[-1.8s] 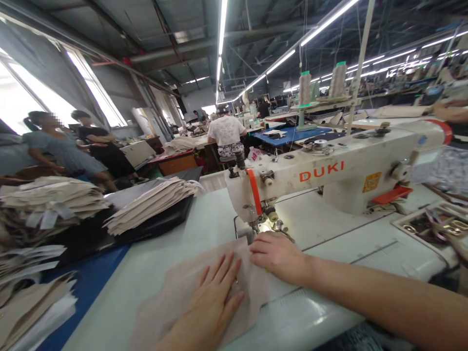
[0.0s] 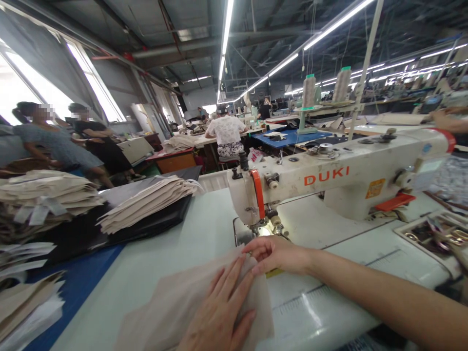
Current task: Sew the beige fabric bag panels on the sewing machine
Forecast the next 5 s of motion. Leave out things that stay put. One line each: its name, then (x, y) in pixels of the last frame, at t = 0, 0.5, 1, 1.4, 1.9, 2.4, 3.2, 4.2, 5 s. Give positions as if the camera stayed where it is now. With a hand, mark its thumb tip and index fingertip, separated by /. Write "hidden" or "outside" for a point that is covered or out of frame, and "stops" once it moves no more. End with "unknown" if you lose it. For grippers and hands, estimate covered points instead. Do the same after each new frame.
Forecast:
beige zippered fabric panel: (197, 312) (199, 315) (197, 313) (188, 311) (193, 308) (206, 309) (204, 311) (189, 302) (193, 289)
small white label: hidden hidden hidden hidden hidden hidden (26, 334) (234, 268) (250, 256)
left hand: (245, 306)/(256, 269) (245, 307)/(249, 268) (244, 305)/(249, 267) (246, 293)/(252, 261) (254, 302)/(257, 264) (73, 320)/(89, 304) (1, 350)/(18, 350) (222, 272)/(228, 274) (240, 263)/(249, 266)
right hand: (253, 281)/(242, 256) (253, 279)/(250, 258) (250, 268)/(254, 255) (261, 258)/(253, 264) (259, 280)/(263, 290) (260, 277)/(257, 281) (259, 275)/(255, 278) (253, 309)/(244, 296) (253, 296)/(254, 292)

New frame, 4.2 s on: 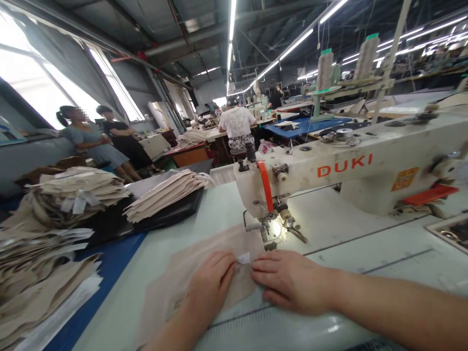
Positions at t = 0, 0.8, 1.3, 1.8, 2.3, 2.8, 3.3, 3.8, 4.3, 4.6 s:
beige zippered fabric panel: (201, 288) (206, 275) (206, 270) (209, 266) (208, 264) (209, 264) (206, 270) (206, 271) (211, 267) (211, 262)
small white label: (244, 258) (259, 248) (259, 243) (261, 243) (262, 244) (262, 243) (261, 242) (230, 249) (235, 246) (236, 237)
left hand: (232, 262)/(238, 264) (249, 254)/(258, 257) (254, 249)/(260, 257) unknown
right hand: (263, 298)/(254, 286) (263, 287)/(263, 282) (264, 289)/(266, 286) (265, 292)/(271, 288) (265, 290)/(270, 288) (265, 289)/(271, 287) (269, 253)/(269, 253) (267, 252)/(269, 254) (271, 245)/(274, 248) (270, 240)/(272, 241)

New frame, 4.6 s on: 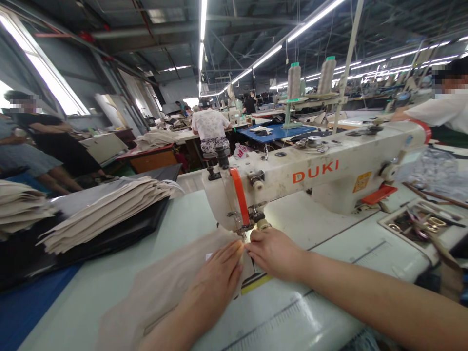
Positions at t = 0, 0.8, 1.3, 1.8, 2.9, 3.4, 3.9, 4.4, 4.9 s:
beige zippered fabric panel: (175, 294) (178, 287) (177, 286) (186, 278) outside (110, 203) stops
small white label: (209, 256) (210, 254) (211, 253) (209, 246) hidden hidden hidden hidden hidden
left hand: (238, 265)/(246, 248) (239, 263)/(248, 247) (239, 263)/(246, 247) (238, 253)/(241, 240) outside (122, 206)/(113, 199) outside unknown
right hand: (248, 254)/(250, 255) (250, 251)/(252, 255) (250, 254)/(253, 257) (250, 251)/(254, 255) (247, 287)/(241, 299) (246, 281)/(238, 297) (247, 287)/(238, 300) (246, 283)/(241, 293) (245, 282)/(240, 291)

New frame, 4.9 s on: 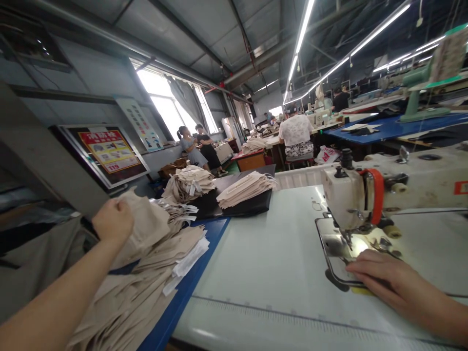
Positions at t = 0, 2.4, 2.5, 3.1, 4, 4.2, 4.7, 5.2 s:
beige zippered fabric panel: (139, 226) (290, 279) (292, 276) (286, 264) (297, 279) (297, 279) (299, 279) (286, 275)
small white label: hidden hidden hidden hidden (203, 245) (203, 246) (202, 246) (237, 236)
left hand: (144, 194)/(151, 194) (313, 285)/(309, 257) (316, 281)/(319, 258) (335, 262)/(337, 247) (200, 254)/(203, 255) (200, 255)/(204, 260) (196, 252)/(199, 256) (231, 247)/(234, 244)

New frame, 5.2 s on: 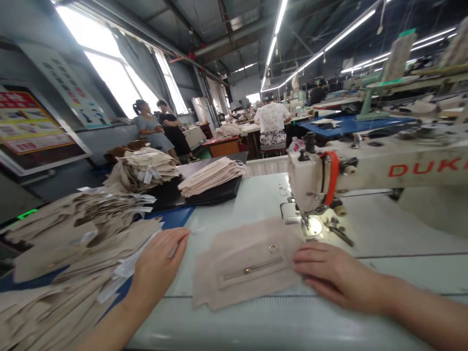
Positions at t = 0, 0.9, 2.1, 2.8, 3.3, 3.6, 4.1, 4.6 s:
beige zippered fabric panel: (247, 263) (248, 248) (250, 235) (255, 234) (251, 235) (254, 239) (248, 247) (252, 238)
small white label: (195, 229) (295, 239) (267, 224) (270, 223) (268, 227) (269, 228) (269, 233) (275, 222)
left hand: (187, 241)/(192, 238) (287, 242)/(290, 245) (287, 234)/(296, 238) (294, 233)/(300, 238) (290, 235)/(300, 239) (294, 238)/(303, 240) (296, 252)/(302, 239) (301, 240)/(306, 230)
right hand: (308, 280)/(293, 277) (301, 290)/(289, 268) (303, 269)/(302, 267) (304, 271)/(305, 268) (306, 261)/(309, 264) (309, 241)/(309, 243) (307, 240)/(307, 243) (310, 232)/(311, 233)

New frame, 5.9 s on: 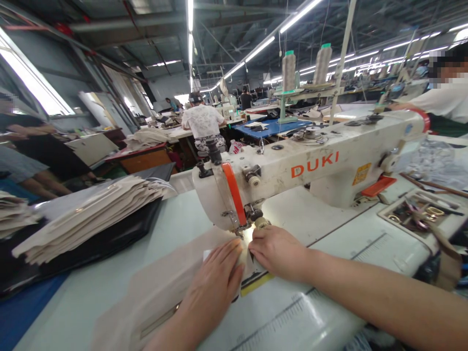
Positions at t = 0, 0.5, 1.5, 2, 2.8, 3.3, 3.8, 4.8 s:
beige zippered fabric panel: (170, 291) (169, 291) outside (114, 278) (92, 209) stops
small white label: (207, 254) (206, 253) (224, 278) hidden hidden hidden hidden hidden
left hand: (239, 264)/(244, 249) (238, 264)/(245, 249) (213, 308)/(220, 266) unknown
right hand: (252, 251)/(257, 257) (250, 254)/(252, 255) (250, 257)/(251, 264) (247, 278)/(244, 289) (250, 283)/(240, 293) (247, 280)/(242, 288) (246, 281)/(240, 285) (242, 289)/(233, 294)

